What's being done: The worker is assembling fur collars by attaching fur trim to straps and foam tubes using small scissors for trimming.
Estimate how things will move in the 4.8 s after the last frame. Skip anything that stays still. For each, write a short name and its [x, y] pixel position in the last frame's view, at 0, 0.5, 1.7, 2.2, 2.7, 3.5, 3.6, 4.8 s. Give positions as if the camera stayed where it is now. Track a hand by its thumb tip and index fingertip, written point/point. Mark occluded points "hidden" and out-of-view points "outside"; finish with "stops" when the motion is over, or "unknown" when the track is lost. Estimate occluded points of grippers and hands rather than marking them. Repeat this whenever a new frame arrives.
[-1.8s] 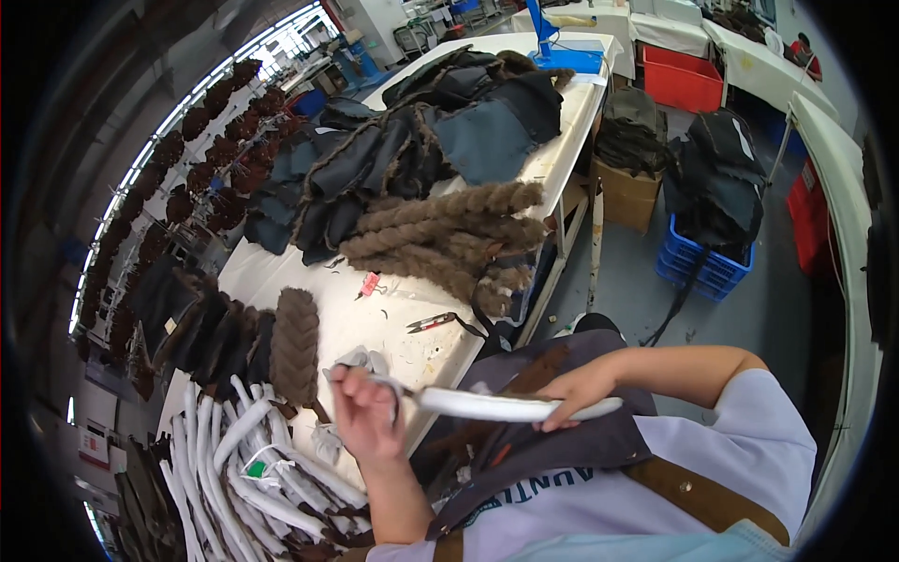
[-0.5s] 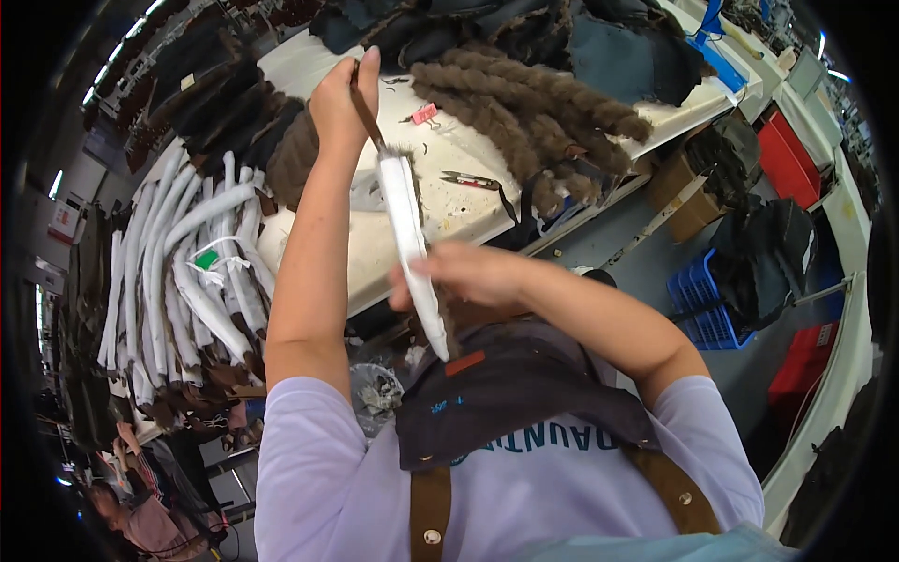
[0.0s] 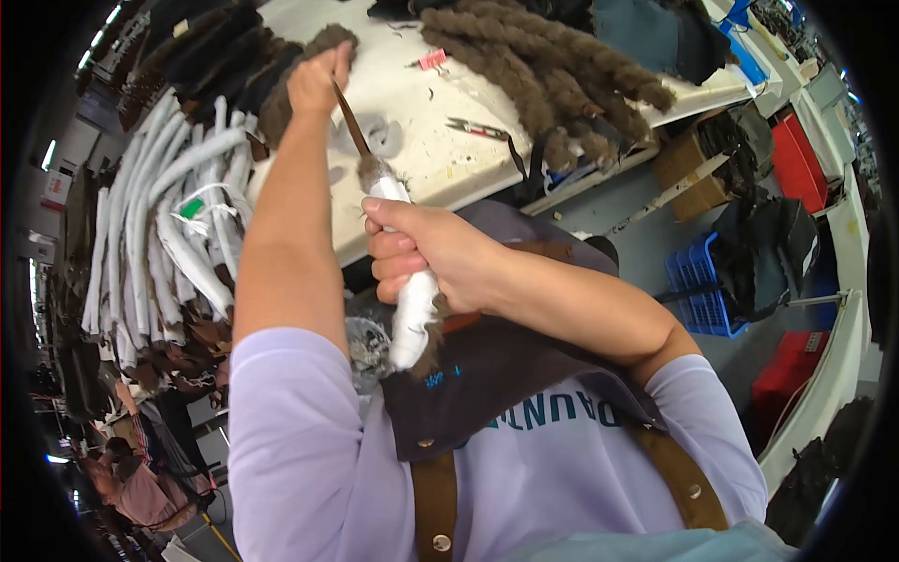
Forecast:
brown fur tube with white lining: [407, 260] [447, 209] [472, 182] [548, 316] [532, 318] [499, 250] [499, 251] [442, 224]
brown ribbon strap: [350, 119] [342, 96] [305, 139] [387, 338] [408, 327] [406, 216] [412, 214] [394, 202]
left hand: [350, 47]/[338, 63] [346, 59]/[325, 51] [373, 89]/[361, 85] [442, 305]/[437, 301] [451, 308]/[451, 308] [413, 228]/[435, 223] [422, 224]/[442, 223] [406, 212]/[414, 189]
right hand: [372, 200]/[378, 227] [512, 237]/[508, 295] [562, 271]/[550, 265] [648, 316]/[654, 294] [690, 342]/[698, 346] [537, 287]/[530, 250] [537, 288]/[530, 251] [468, 124]/[474, 122]

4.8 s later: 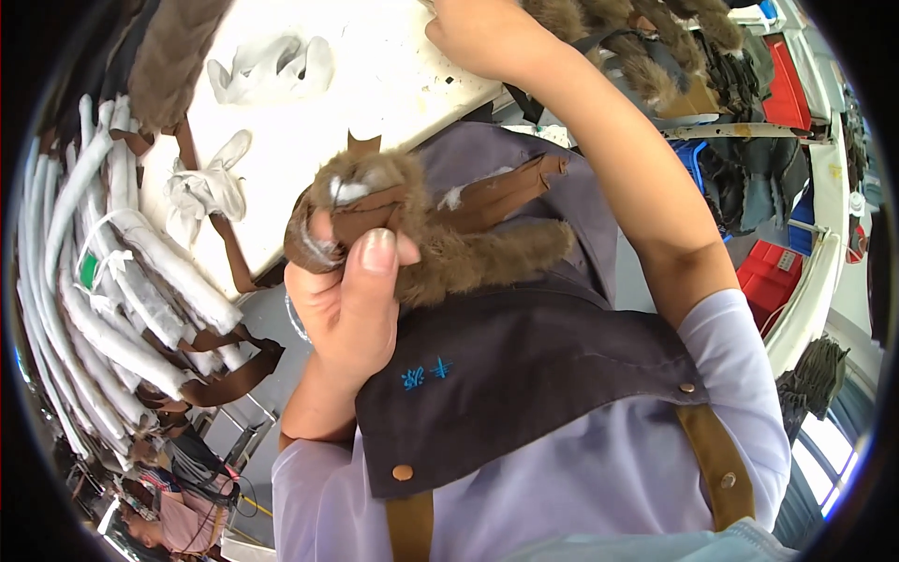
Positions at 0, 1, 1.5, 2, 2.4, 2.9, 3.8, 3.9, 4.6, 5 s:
brown fur tube with white lining: [442, 256] [388, 208] [390, 201] [393, 201] [397, 209] [405, 212] [409, 223] [410, 221] [422, 221] [478, 252]
brown ribbon strap: [344, 228] [349, 265] [365, 261] [365, 257] [374, 267] [378, 270] [386, 282] [387, 281] [393, 261] [397, 285]
red-handled thread snips: hidden [457, 291] [458, 277] [463, 291] [464, 289] [470, 295] [467, 305] [468, 304] [527, 244] [559, 211]
left hand: [372, 244]/[375, 188] [364, 280]/[360, 218] [389, 287]/[407, 212] [380, 260]/[402, 272] [403, 291]/[424, 233] [400, 311]/[426, 233] [415, 307]/[415, 226] [414, 307]/[413, 226] [386, 294]/[419, 246] [307, 317]/[436, 221]
right hand: [435, 25]/[443, 19] [483, 262]/[456, 351] [482, 248]/[456, 329] [489, 268]/[466, 343] [496, 260]/[460, 338] [502, 258]/[466, 341] [499, 277]/[469, 355] [499, 277]/[469, 355] [506, 282]/[476, 314] [481, 281]/[524, 247]

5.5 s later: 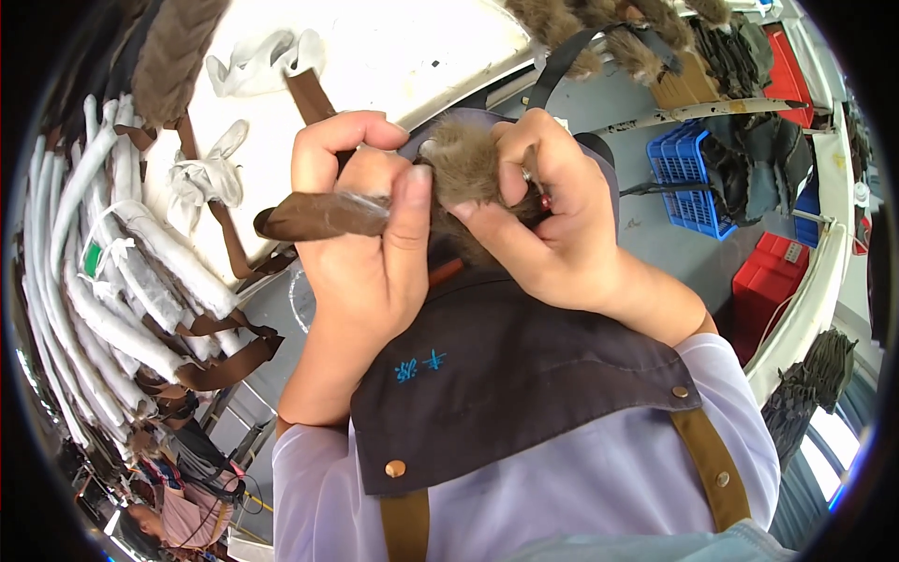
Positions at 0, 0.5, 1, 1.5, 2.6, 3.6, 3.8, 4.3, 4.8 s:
brown fur tube with white lining: [466, 169] [457, 171] [444, 176] [442, 176] [503, 224] [448, 190] [444, 191] [440, 192] [453, 195]
brown ribbon strap: [320, 216] [424, 232] [420, 243] [423, 244] [431, 235] [354, 237] [351, 241] [359, 232] [373, 238]
red-handled thread snips: [538, 183] [541, 154] [486, 258] [459, 227] [550, 134] [475, 258] [470, 257] [447, 232] [500, 155]
left hand: [449, 184]/[410, 167] [371, 186]/[435, 170] [380, 209]/[411, 193] [353, 201]/[413, 177] [391, 183]/[424, 226] [378, 227]/[419, 177] [381, 237]/[425, 172] [380, 202]/[414, 204] [411, 222]/[459, 200]
right hand: [470, 205]/[519, 192] [484, 200]/[498, 159] [524, 202]/[486, 311] [491, 221]/[476, 292] [485, 193]/[540, 178] [509, 230]/[489, 318] [503, 229]/[490, 317] [474, 235]/[483, 291] [464, 230]/[477, 181]

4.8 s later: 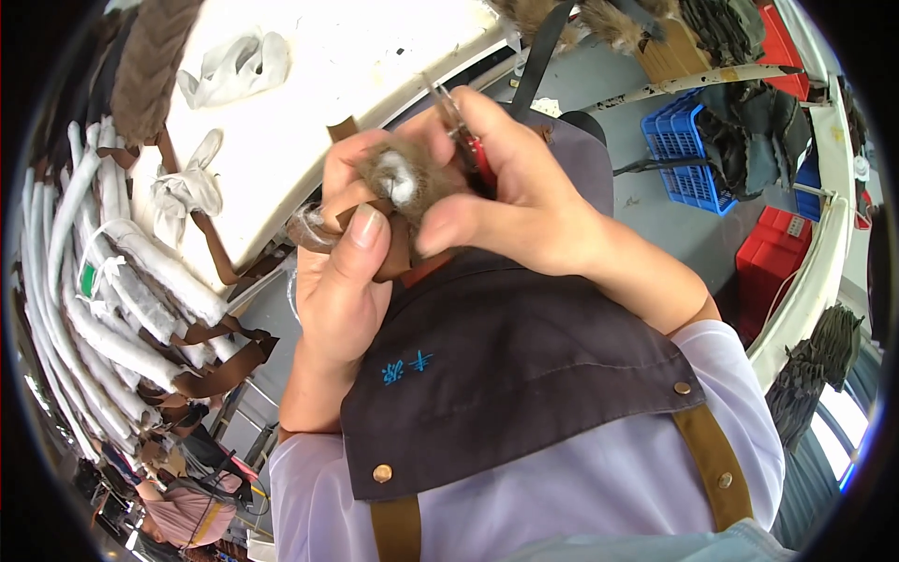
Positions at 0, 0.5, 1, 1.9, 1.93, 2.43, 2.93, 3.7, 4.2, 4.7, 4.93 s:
brown fur tube with white lining: [410, 180] [452, 186] [339, 198] hidden hidden hidden hidden hidden hidden hidden hidden
brown ribbon strap: [326, 232] [355, 199] [228, 157] [312, 194] [322, 193] [438, 160] [440, 180] [425, 189] [411, 192] stops
red-handled thread snips: [464, 133] [477, 86] [380, 1] stops
left hand: [361, 212]/[418, 184] [416, 217]/[399, 185] [139, 231]/[156, 195] [368, 185]/[355, 136] [376, 189]/[359, 137] [456, 191]/[487, 173] [349, 243]/[355, 244] [244, 277]/[235, 275] [57, 319]/[43, 325] [55, 301]/[48, 318] unknown
right hand: [425, 216]/[439, 162] [431, 106]/[413, 125] [317, 58]/[319, 15] unknown

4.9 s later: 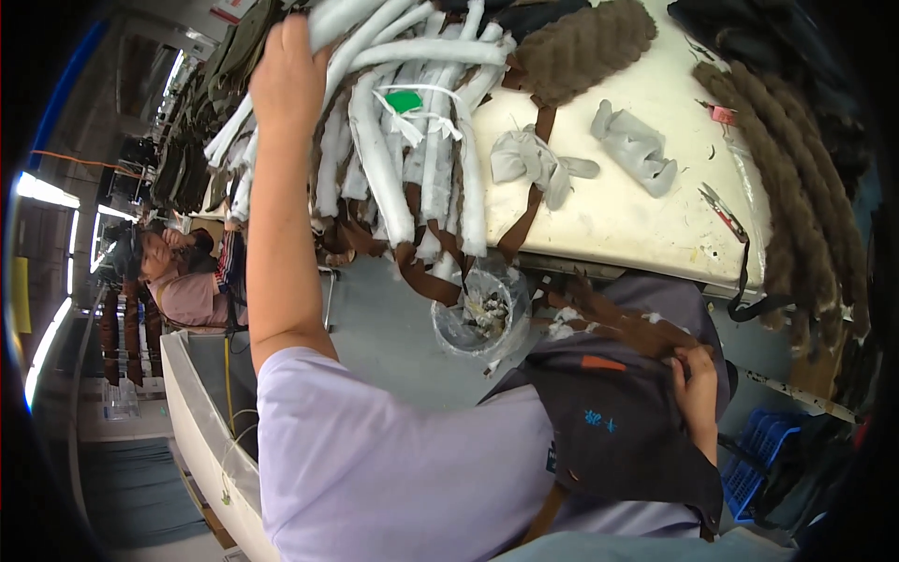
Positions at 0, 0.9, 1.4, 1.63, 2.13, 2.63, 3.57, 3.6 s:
red-handled thread snips: [725, 214] [725, 214] [716, 203] [716, 203] [599, 283] [610, 282] [626, 277] [623, 277]
white padded tube: [316, 31] [586, 135] [556, 132] [526, 105] [530, 140] [561, 134] [590, 161] [589, 164]
left hand: [331, 42]/[303, 29] [549, 68]/[576, 77] [557, 141]/[573, 129] [529, 121]/[544, 93] [521, 145]/[549, 136] [563, 163]/[592, 172] [592, 181]/[616, 188] [583, 184]/[608, 188]
right hand: [677, 363]/[681, 355] [628, 288]/[626, 267] [718, 225]/[727, 203] [725, 224]/[728, 212] [622, 288]/[598, 324] [620, 285]/[607, 317] [630, 286]/[641, 300] [627, 288]/[640, 301]

